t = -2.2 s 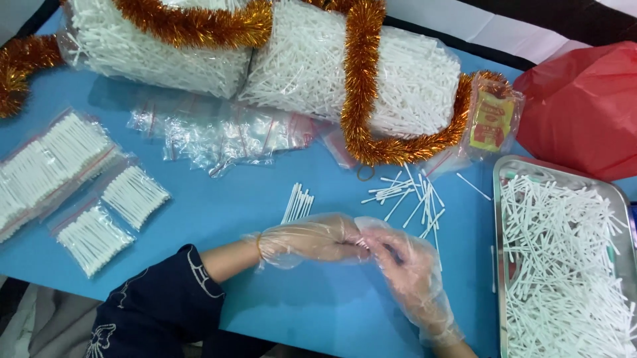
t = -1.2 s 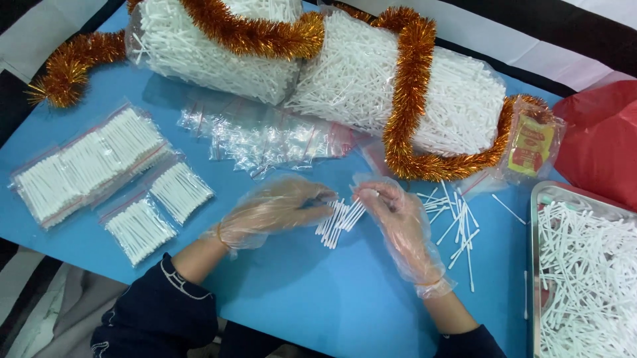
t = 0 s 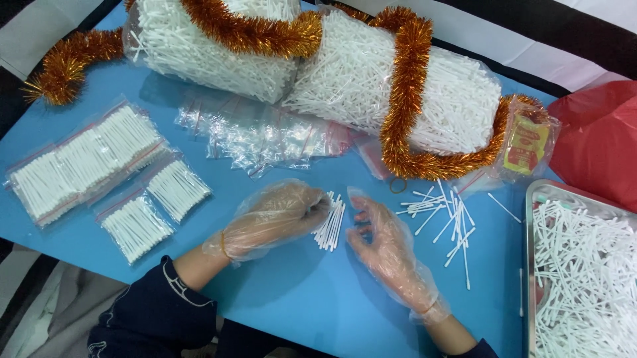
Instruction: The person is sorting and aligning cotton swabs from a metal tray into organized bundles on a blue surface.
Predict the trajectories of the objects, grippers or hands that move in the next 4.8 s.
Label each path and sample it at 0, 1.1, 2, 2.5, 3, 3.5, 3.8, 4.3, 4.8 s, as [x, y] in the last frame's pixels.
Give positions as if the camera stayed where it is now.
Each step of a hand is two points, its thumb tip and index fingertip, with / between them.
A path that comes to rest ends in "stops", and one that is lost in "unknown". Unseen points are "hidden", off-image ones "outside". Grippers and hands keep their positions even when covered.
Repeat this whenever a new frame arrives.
small bunch of white cotton swabs: [422, 207] [431, 207] [422, 207] [409, 216] [417, 237] [433, 233] [437, 248] [436, 244] [433, 236]
aligned bundle of white cotton swabs: [330, 222] [352, 217] stops
left hand: [322, 212]/[313, 219] [403, 205]/[399, 208] [389, 210]/[385, 217] [356, 203]/[349, 206] [413, 237]/[397, 239] [438, 246]/[416, 253] [450, 249]/[446, 268] [478, 245]/[460, 274] [451, 253]/[437, 272]
right hand: [350, 232]/[354, 198] [444, 225]/[438, 203] [456, 215]/[455, 191] [451, 222]/[451, 209] [426, 237]/[427, 213] [431, 233]/[429, 206] [442, 241]/[435, 213] [441, 239]/[435, 211] [434, 236]/[439, 213]

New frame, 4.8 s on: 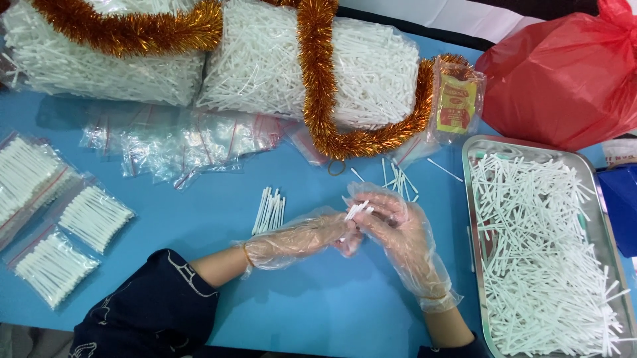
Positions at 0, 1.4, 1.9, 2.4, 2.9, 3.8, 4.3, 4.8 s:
small bunch of white cotton swabs: [353, 215] [348, 211] [346, 210] [341, 204] [343, 210] [339, 207] [334, 205] [335, 231]
left hand: [368, 228]/[364, 249] [352, 214]/[352, 238] [353, 217]/[357, 231] [344, 209]/[340, 230] [352, 220]/[352, 228] [343, 214]/[348, 223] [336, 206]/[340, 228] [347, 231]/[345, 236]
right hand: [352, 214]/[357, 190] [366, 205]/[375, 187] [347, 211]/[360, 195] [353, 214]/[357, 208] [384, 200]/[387, 192] [367, 219]/[374, 218] [345, 227]/[346, 208] [338, 236]/[329, 212]

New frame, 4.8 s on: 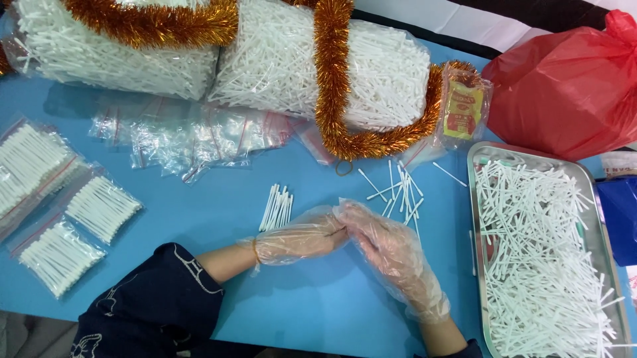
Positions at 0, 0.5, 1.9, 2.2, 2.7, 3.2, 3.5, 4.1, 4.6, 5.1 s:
small bunch of white cotton swabs: [344, 228] [328, 232] hidden hidden hidden hidden hidden hidden hidden hidden
small clear zip bag: hidden hidden [204, 138] [209, 141] [226, 147] [238, 191] [244, 201] [247, 199] [239, 206] [242, 209]
left hand: [356, 228]/[352, 234] [341, 246]/[336, 247] [192, 165]/[183, 157] [196, 170]/[189, 165] [223, 182]/[165, 118] [238, 226]/[200, 164] [244, 235]/[216, 171] [247, 242]/[223, 172] [232, 222]/[217, 215] [216, 225]/[212, 225]
right hand: [347, 232]/[340, 209] [335, 221]/[334, 214] [176, 156]/[202, 144] [191, 144]/[216, 150] [196, 157]/[218, 171] [211, 195]/[214, 188] [206, 199]/[205, 202] [214, 220]/[220, 208] [207, 217]/[218, 215] [222, 224]/[235, 219]

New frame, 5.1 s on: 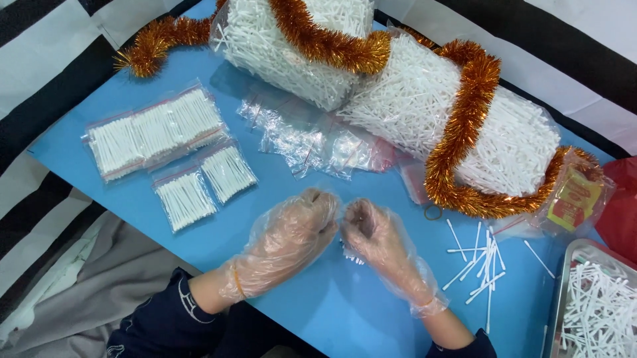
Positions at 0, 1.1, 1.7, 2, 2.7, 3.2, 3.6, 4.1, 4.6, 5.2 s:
aligned bundle of white cotton swabs: [353, 255] hidden [362, 251] [363, 259] [379, 247] [370, 241] [363, 237] [378, 226] [389, 224] [393, 228]
small clear zip bag: [339, 217] [307, 194] [307, 194] [307, 194] [307, 194] [307, 194] [307, 194] [312, 194] [336, 224] [356, 219]
left hand: [328, 224]/[323, 223] [356, 245]/[361, 235] [358, 245]/[356, 246] [358, 247]/[360, 242] [387, 249]/[382, 247] [393, 240]/[402, 222] [383, 254]/[382, 210] [307, 223]/[341, 177] [335, 248]/[346, 205] [373, 251]/[371, 199]
right hand: [335, 226]/[346, 226] [388, 244]/[383, 249] [371, 261]/[374, 254] [377, 256]/[374, 248] [388, 259]/[380, 223] [361, 242]/[357, 214] [374, 239]/[369, 225] [390, 241]/[394, 232] [394, 237]/[404, 236] [402, 241]/[411, 245]

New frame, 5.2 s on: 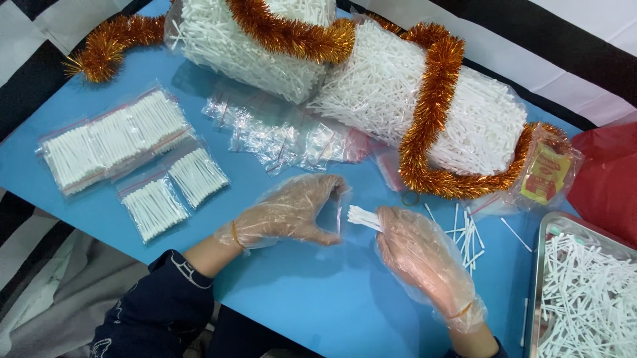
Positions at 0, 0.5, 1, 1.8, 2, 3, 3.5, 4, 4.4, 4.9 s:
aligned bundle of white cotton swabs: [369, 219] [396, 196] [369, 227] [358, 232] [358, 231] [340, 217] [350, 216] [350, 214] [358, 213] [352, 209]
small clear zip bag: [330, 213] [343, 214] [339, 219] [342, 229] [343, 233] [339, 218] [349, 214] [350, 213] [357, 212] [352, 206]
left hand: [346, 244]/[343, 191] [356, 241]/[364, 178] [348, 237]/[358, 192] [348, 244]/[367, 203] [349, 251]/[366, 201] [353, 222]/[334, 181] [363, 221]/[356, 208] [368, 218]/[355, 219] [360, 220]/[349, 225] [364, 210]/[375, 203]
right hand: [378, 231]/[387, 234] [388, 212]/[375, 218] [382, 244]/[385, 239] [370, 242]/[373, 246] [368, 238]/[372, 246] [328, 242]/[355, 192] [366, 202]/[359, 200] [341, 218]/[353, 191] [357, 218]/[363, 199] [352, 219]/[361, 189]

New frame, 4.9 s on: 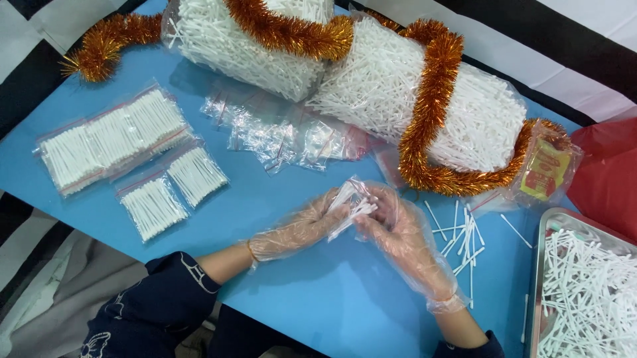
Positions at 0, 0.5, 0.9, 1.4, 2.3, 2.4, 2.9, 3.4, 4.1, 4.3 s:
small clear zip bag: [350, 206] [355, 216] [347, 218] [355, 216] [357, 214] [356, 212] [353, 214] [357, 217] [357, 214] [359, 212]
left hand: [361, 210]/[373, 203] [361, 231]/[355, 234] [376, 237]/[374, 225] [354, 219]/[360, 214] [366, 227]/[363, 215] [372, 225]/[372, 215] [360, 228]/[343, 222] [355, 217]/[352, 222] [366, 234]/[360, 224] [353, 209]/[357, 214]
right hand: [350, 219]/[359, 189] [352, 223]/[357, 204] [341, 222]/[348, 199] [364, 213]/[360, 206] [346, 221]/[354, 199] [346, 218]/[354, 199] [348, 220]/[354, 203] [348, 212]/[357, 202] [352, 211]/[357, 199] [350, 217]/[358, 195]

